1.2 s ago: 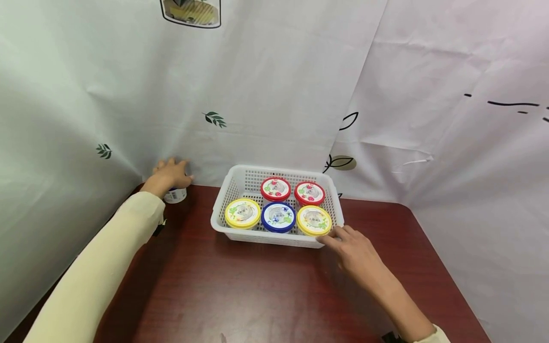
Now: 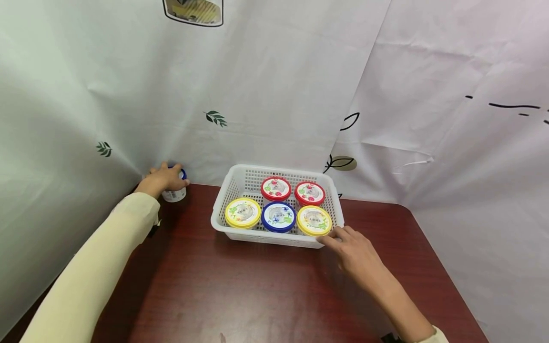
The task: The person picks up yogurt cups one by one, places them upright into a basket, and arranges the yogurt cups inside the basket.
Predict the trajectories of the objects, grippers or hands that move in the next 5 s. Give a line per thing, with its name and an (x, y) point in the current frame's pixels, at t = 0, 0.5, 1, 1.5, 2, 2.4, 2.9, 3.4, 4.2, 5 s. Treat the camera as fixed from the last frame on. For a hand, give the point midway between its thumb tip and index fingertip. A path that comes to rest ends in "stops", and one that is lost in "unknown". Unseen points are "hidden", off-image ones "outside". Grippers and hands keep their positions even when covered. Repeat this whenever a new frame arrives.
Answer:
yogurt cup with blue lid: (173, 185) (173, 185) (175, 187) (182, 186) (187, 185) (193, 180) (199, 174) (208, 167) (226, 162) (245, 174)
left hand: (177, 174) (176, 173) (178, 176) (186, 175) (192, 172) (195, 167) (203, 160) (212, 155) (232, 151) (253, 171)

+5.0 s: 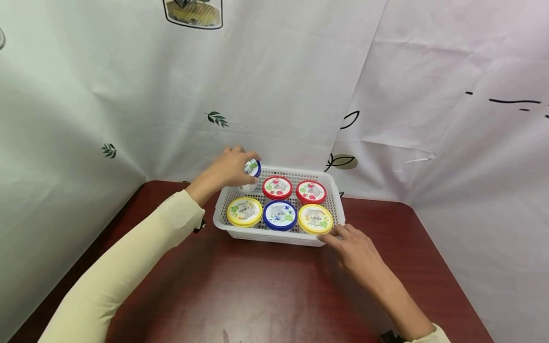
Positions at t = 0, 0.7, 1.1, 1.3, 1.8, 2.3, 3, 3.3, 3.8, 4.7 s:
yogurt cup with blue lid: (245, 172) (246, 177) (247, 179) (248, 181) (249, 183) (251, 185) stops
left hand: (254, 170) (254, 176) (255, 179) (256, 180) (258, 183) (259, 184) stops

